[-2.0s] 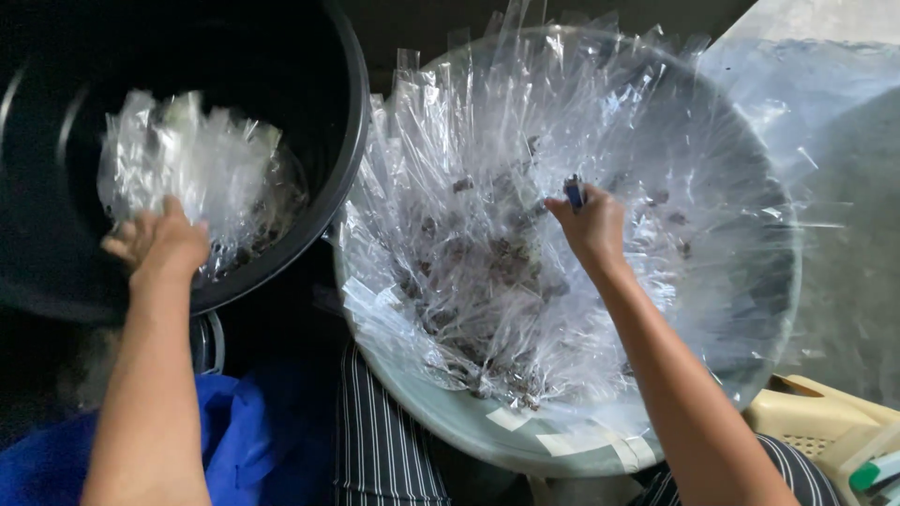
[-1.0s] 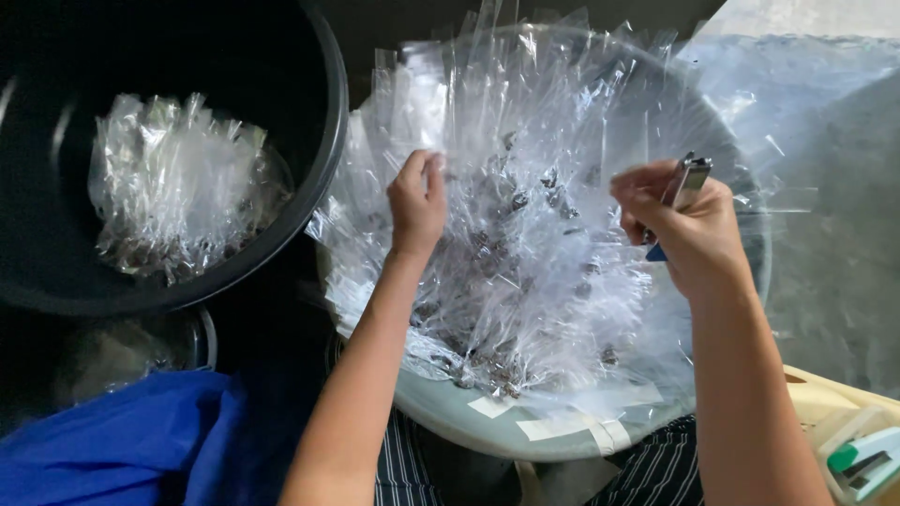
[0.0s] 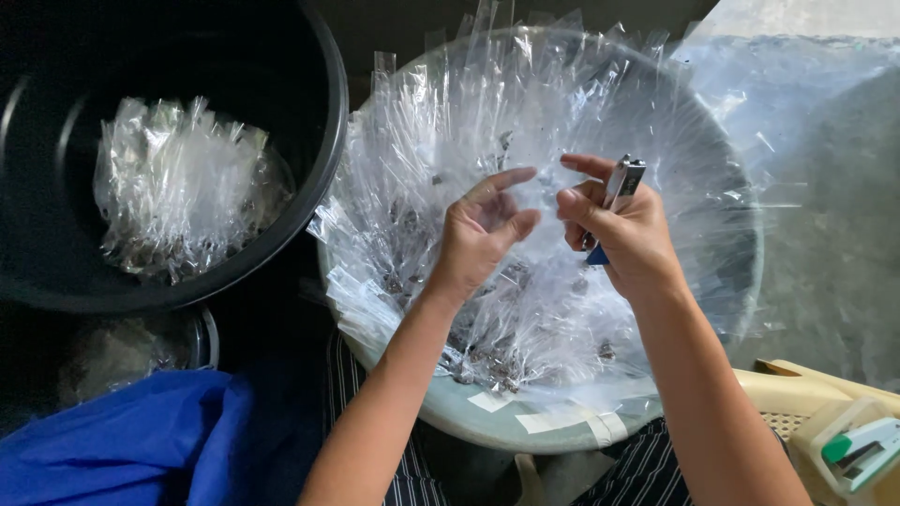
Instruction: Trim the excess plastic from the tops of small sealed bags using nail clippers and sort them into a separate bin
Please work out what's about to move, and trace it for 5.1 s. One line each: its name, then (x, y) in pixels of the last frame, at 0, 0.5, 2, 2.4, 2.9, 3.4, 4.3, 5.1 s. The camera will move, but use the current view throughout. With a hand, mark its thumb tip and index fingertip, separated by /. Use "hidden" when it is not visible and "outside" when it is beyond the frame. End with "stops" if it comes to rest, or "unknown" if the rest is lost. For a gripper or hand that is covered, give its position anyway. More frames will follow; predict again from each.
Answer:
blue and silver stapler: (616, 200) (617, 195) (599, 211) (767, 186) (654, 192) (632, 204) (638, 188) (619, 229)
bunch of small clear plastic bags: (551, 225) (542, 227) (539, 273) (626, 209) (580, 234) (555, 238) (573, 277) (162, 185)
left hand: (543, 216)/(529, 173) (545, 218)/(549, 196) (557, 333)/(564, 266) (479, 225)/(469, 200) (502, 185)/(509, 179) (559, 237)/(576, 209) (574, 294)/(568, 316) (204, 197)/(180, 166)
right hand: (559, 194)/(566, 171) (559, 188)/(567, 188) (540, 241)/(546, 229) (673, 192)/(685, 185) (591, 202)/(598, 191) (572, 209)/(578, 199) (618, 148)/(603, 203) (588, 248)/(596, 248)

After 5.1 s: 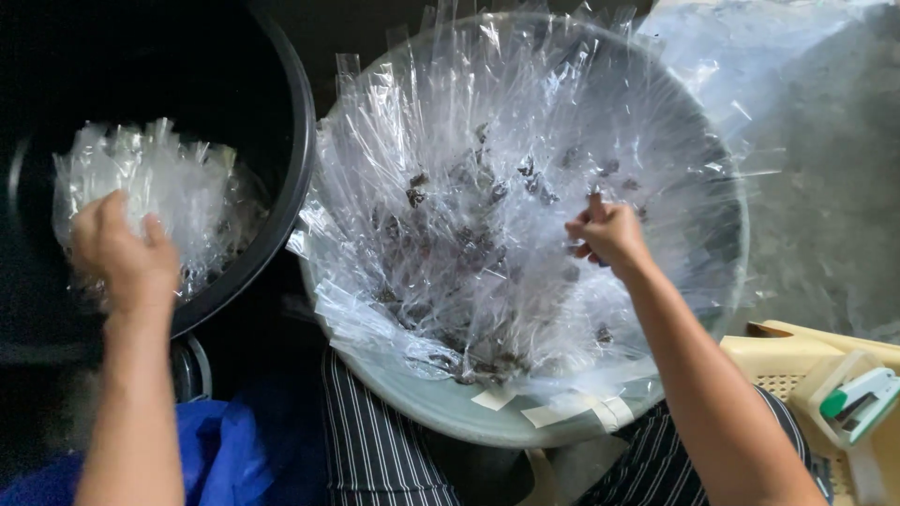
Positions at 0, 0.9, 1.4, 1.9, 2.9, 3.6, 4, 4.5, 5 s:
blue and silver stapler: (595, 205) (672, 161) (664, 152) (625, 170) (620, 172) (601, 168) (595, 173) (611, 171) (561, 164)
bunch of small clear plastic bags: hidden (593, 190) (576, 193) (555, 213) (544, 220) (522, 235) (518, 228) (526, 218) (527, 246)
left hand: (164, 219)/(133, 189) (490, 126)/(506, 127) (573, 199)/(555, 180) (524, 162)/(513, 153) (540, 185)/(549, 226) (544, 229)/(545, 228) (555, 230)/(560, 234) (527, 223)/(537, 266) (538, 257)/(544, 289)
right hand: (567, 228)/(574, 227) (601, 172)/(607, 157) (599, 147)/(601, 133) (567, 189)/(570, 163) (546, 197)/(547, 176) (534, 190)/(550, 178) (531, 184)/(545, 176) (550, 148)/(553, 136) (535, 136)/(534, 179)

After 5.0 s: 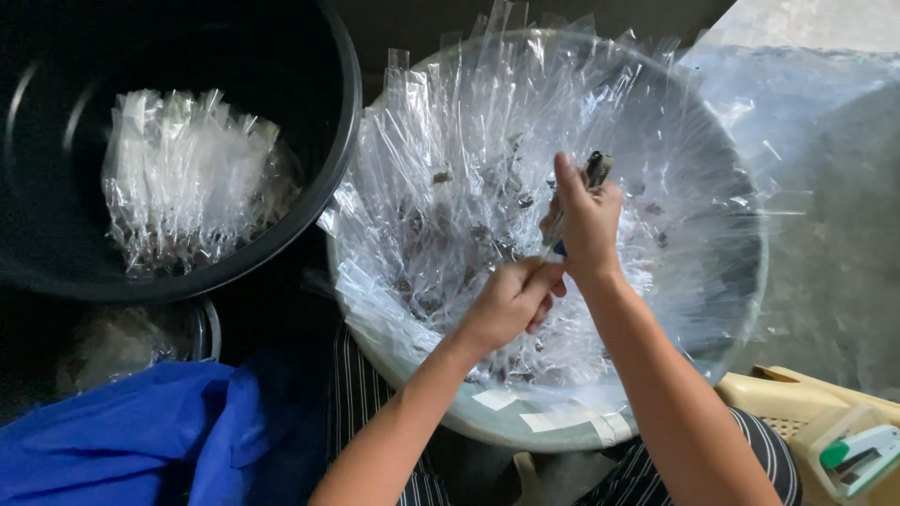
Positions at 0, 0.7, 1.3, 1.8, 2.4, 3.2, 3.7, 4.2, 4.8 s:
blue and silver stapler: (588, 186) (554, 211) (683, 179) (623, 194) (635, 181) (685, 178) (680, 182) (629, 186) (647, 186)
bunch of small clear plastic bags: (544, 260) (153, 170) hidden hidden hidden hidden hidden hidden hidden
bunch of small clear plastic bags: hidden hidden (608, 188) (549, 216) (545, 222) (546, 236) (563, 209) (546, 218) (546, 233)
left hand: (554, 272)/(556, 304) (188, 205)/(135, 185) (416, 192)/(380, 181) (458, 158)/(465, 136) (504, 271)/(534, 222) (515, 290)/(497, 302) (406, 147)/(408, 148) (526, 187)/(520, 188) (535, 250)/(540, 245)
right hand: (565, 156)/(559, 197) (523, 217)/(528, 218) (624, 163)/(630, 163) (555, 198)/(560, 184) (583, 175)/(573, 165) (608, 200)/(607, 192) (603, 188)/(613, 185) (566, 198)/(562, 154) (578, 202)/(588, 207)

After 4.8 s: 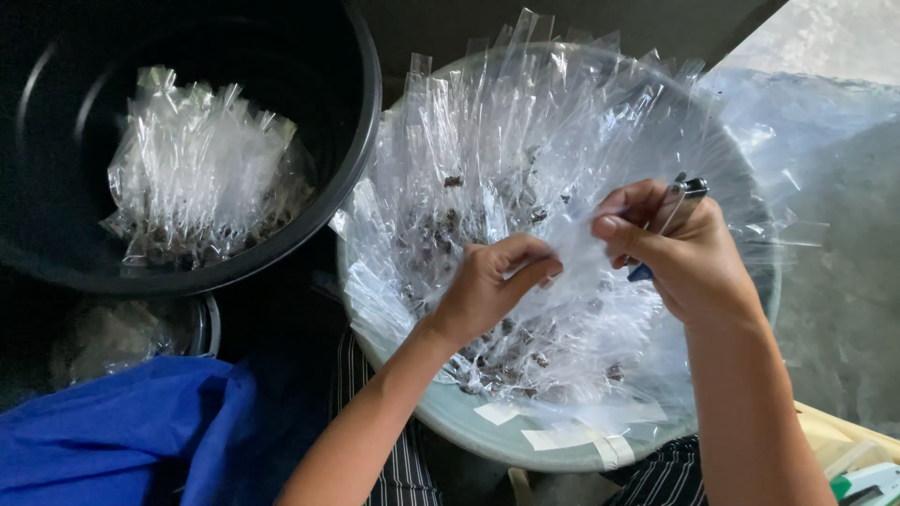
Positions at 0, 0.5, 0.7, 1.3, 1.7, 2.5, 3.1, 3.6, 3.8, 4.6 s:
blue and silver stapler: (672, 214) (637, 223) (649, 217) (658, 209) (591, 204) (607, 255) (672, 207) (688, 204) (665, 208) (710, 196)
bunch of small clear plastic bags: (565, 253) (555, 265) (558, 266) (545, 238) (524, 240) (178, 119) (191, 168) hidden hidden hidden
bunch of small clear plastic bags: hidden hidden hidden hidden hidden hidden (598, 217) (607, 215) (594, 222) (588, 232)
left hand: (553, 269)/(558, 264) (571, 277)/(580, 281) (585, 266)/(595, 272) (541, 250)/(550, 292) (522, 239)/(525, 272) (208, 142)/(210, 146) (415, 149)/(404, 124) (448, 143)/(456, 153) (486, 165)/(498, 159) (510, 253)/(520, 210)
right hand: (601, 224)/(610, 229) (569, 238)/(582, 231) (576, 228)/(588, 216) (589, 190)/(597, 169) (576, 159)/(534, 183) (578, 264)/(585, 259) (607, 202)/(618, 204) (625, 198)/(627, 200) (602, 210)/(605, 181) (646, 194)/(653, 178)

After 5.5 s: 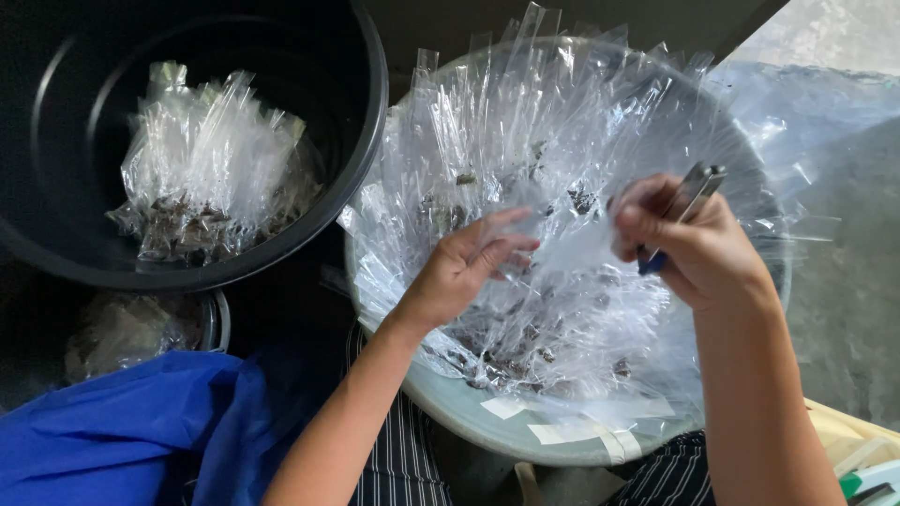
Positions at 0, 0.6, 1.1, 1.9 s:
blue and silver stapler: (683, 208) (623, 236) (629, 219) (632, 211)
bunch of small clear plastic bags: (579, 242) (549, 256) (551, 251) (567, 294)
left hand: (513, 253)/(533, 215) (520, 236)/(550, 255) (551, 264)/(563, 299) (577, 325)/(575, 289)
right hand: (624, 218)/(626, 219) (560, 260)/(558, 228) (562, 227)/(574, 207) (614, 172)/(608, 224)

